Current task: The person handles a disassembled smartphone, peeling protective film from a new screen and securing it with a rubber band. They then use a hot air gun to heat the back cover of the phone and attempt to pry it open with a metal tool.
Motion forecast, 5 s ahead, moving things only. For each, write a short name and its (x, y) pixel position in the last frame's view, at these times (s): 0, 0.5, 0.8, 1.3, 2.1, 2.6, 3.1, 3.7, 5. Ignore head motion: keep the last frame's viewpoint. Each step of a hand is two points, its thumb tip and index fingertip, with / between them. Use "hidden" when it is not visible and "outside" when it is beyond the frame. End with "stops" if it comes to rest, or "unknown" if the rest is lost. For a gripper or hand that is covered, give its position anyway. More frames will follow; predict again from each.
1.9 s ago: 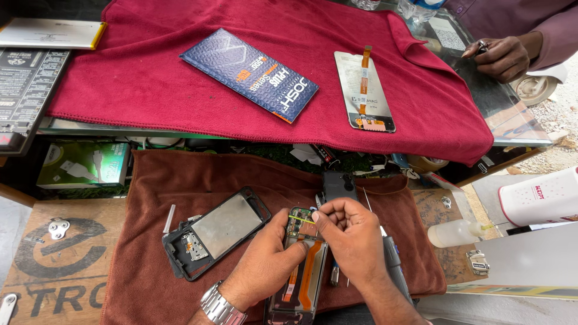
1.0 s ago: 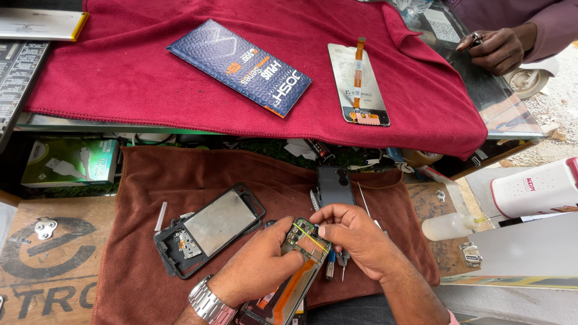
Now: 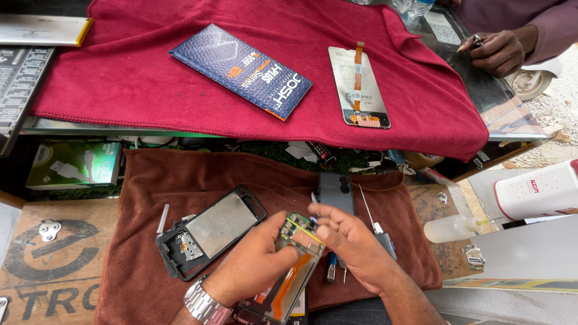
phone screen assembly with orange flex cables: (284, 269) (248, 223) (235, 220) (245, 235) (242, 237) (245, 238) (245, 255) (270, 235) (320, 261)
yellow rubber band: hidden hidden hidden hidden hidden hidden (380, 262) (341, 255) (368, 231)
left hand: (297, 250)/(301, 234) (241, 196)/(246, 179) (212, 184)/(240, 194) (214, 187)/(278, 180) (212, 189)/(269, 184) (205, 192)/(264, 182) (233, 198)/(288, 230) (248, 202)/(260, 200) (318, 237)/(328, 238)
right hand: (324, 225)/(312, 214) (337, 216)/(340, 208) (322, 175)/(326, 170) (327, 163)/(330, 163) (326, 163)/(321, 153) (312, 187)/(312, 184) (357, 261)/(340, 265) (299, 301)/(326, 250) (354, 240)/(349, 229)

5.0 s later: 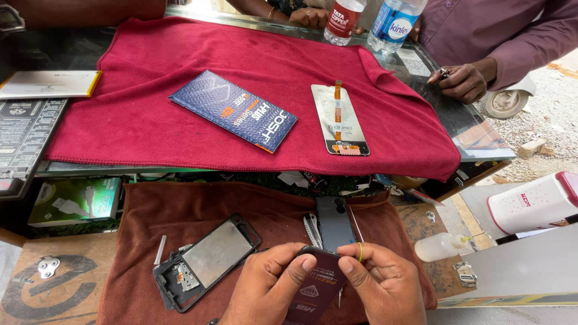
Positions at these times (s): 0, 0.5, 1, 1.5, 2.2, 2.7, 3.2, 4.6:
phone screen assembly with orange flex cables: (314, 284) (333, 294) (292, 267) (299, 277) (308, 293) (321, 310) (320, 310) (302, 249)
yellow rubber band: (359, 252) (329, 267) (338, 220) (324, 268) (343, 269) (328, 310) (333, 310) (280, 227)
left hand: (310, 261)/(321, 261) (323, 304)/(334, 283) (291, 240)/(296, 224) (333, 310)/(330, 294) (313, 280)/(325, 275) outside outside/(320, 315) (284, 248)/(280, 232)
right hand: (347, 262)/(341, 251) outside/(341, 245) (458, 231)/(397, 202) (318, 321)/(302, 236) (325, 305)/(322, 241) outside/(308, 299) outside/(300, 305) (304, 308)/(343, 238)

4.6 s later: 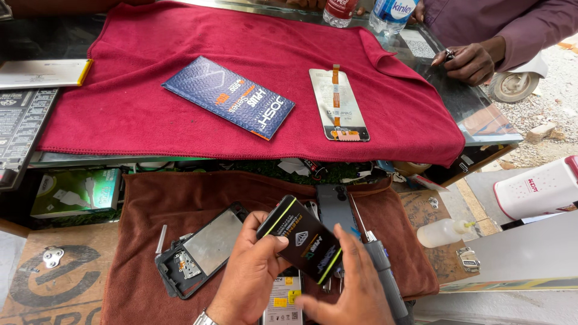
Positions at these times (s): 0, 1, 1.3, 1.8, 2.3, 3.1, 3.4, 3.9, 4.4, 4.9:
phone screen assembly with orange flex cables: (302, 239) (307, 258) (288, 266) (302, 282) (295, 285) (231, 212) (115, 85) (124, 105) stops
yellow rubber band: (279, 218) (300, 311) hidden hidden hidden (210, 290) (100, 127) (118, 135) stops
left hand: (282, 238)/(279, 222) (277, 226)/(301, 219) (285, 249)/(320, 249) (307, 275)/(326, 278) (296, 267)/(328, 262) (221, 170)/(262, 157) (104, 31)/(129, 47) (198, 150)/(186, 130) (239, 291)/(234, 294) (246, 286)/(238, 270)
right hand: (304, 297)/(343, 228) (337, 262)/(325, 261) (324, 265)/(327, 248) (331, 250)/(335, 248) (338, 266)/(339, 235) (372, 270)/(377, 241) (350, 286)/(350, 270) (333, 269)/(351, 268) (329, 274)/(341, 261) (331, 254)/(339, 247)

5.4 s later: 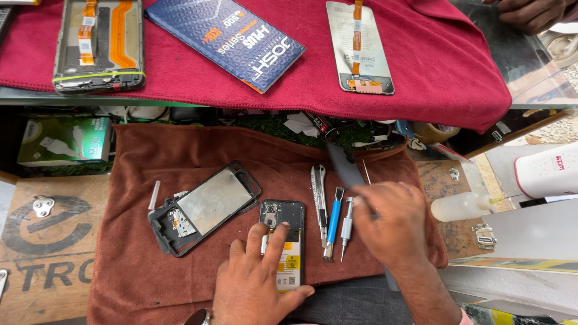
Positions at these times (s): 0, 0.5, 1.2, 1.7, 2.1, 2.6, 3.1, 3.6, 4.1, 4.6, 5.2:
dark gray phone back cover: (347, 172) (261, 245) (243, 246) (246, 244) (247, 245) (248, 245) (246, 241) (244, 240) (244, 240) (249, 230) (250, 238)
gray electric tool with long metal tip: (394, 232) (394, 232) (387, 204) (370, 171) (373, 171) (413, 252) (413, 257) (404, 256) (402, 259) (432, 209) (445, 62)
left hand: (309, 292)/(279, 223) (247, 237)/(266, 207) (215, 215)/(264, 203) (220, 209)/(264, 205) (223, 209)/(267, 208) (224, 209)/(279, 222) (225, 208)/(269, 209) (225, 211)/(269, 214) (227, 210)/(278, 224) (226, 209)/(278, 221) (226, 217)/(266, 205)
right hand: (357, 199)/(356, 186) (313, 298)/(302, 281) (385, 192)/(396, 162) (369, 157)/(369, 140) (374, 156)/(373, 139) (431, 225)/(387, 204) (435, 231)/(393, 209) (429, 234)/(382, 210) (427, 236)/(382, 216) (461, 193)/(411, 145) (439, 125)/(460, 110)

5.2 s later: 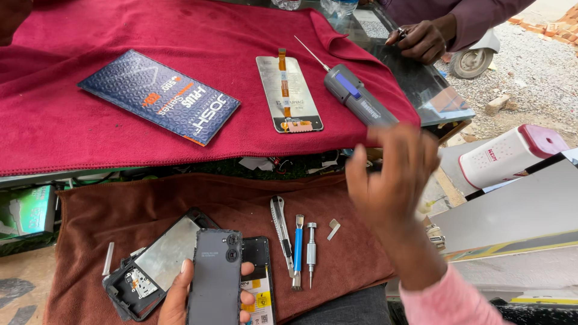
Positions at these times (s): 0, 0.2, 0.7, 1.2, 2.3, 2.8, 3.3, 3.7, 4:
dark gray phone back cover: (216, 280) (219, 281) (200, 270) (220, 280) (216, 274) (213, 274) (218, 273) (215, 274) (211, 275)
small metal blade: (333, 228) (333, 228) (297, 313) (252, 289) (238, 299) (240, 295) (245, 294) stops
left hand: (185, 265)/(226, 244) (182, 263)/(227, 241) (173, 229)/(230, 222) (190, 235)/(250, 234) (193, 231)/(250, 232) (189, 231)/(247, 233) (193, 233)/(251, 229) (189, 233)/(255, 220) (183, 235)/(255, 219)
right hand: (360, 152)/(372, 139) (334, 225)/(342, 211) (300, 324)/(306, 286) (277, 286)/(275, 272) (256, 291)/(257, 290) (258, 291)/(260, 290) stops

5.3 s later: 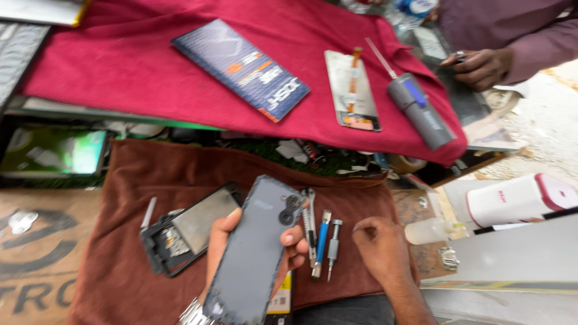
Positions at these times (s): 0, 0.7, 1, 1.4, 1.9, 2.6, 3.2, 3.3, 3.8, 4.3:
dark gray phone back cover: (255, 252) (259, 253) (261, 254) (266, 254) (273, 253) (264, 253) (228, 230) stops
gray electric tool with long metal tip: (421, 111) (455, 108) (428, 240) (412, 273) (423, 279) (431, 293) (313, 320) (313, 321) (387, 295) (379, 298)
left hand: (239, 208)/(288, 215) (243, 210)/(294, 219) (243, 211)/(306, 212) (246, 210)/(311, 209) (257, 210)/(316, 210) (253, 211)/(303, 221) (195, 202)/(274, 185) (195, 203)/(271, 184) (196, 204)/(270, 188) (203, 206)/(276, 194)
right hand: (360, 224)/(365, 222) (459, 111)/(454, 103) (441, 253)/(422, 219) (429, 291)/(391, 225) (447, 300)/(402, 228) (463, 324)/(419, 247) (314, 292)/(323, 270) (310, 294)/(321, 276) (389, 269)/(376, 250) (398, 283)/(352, 262)

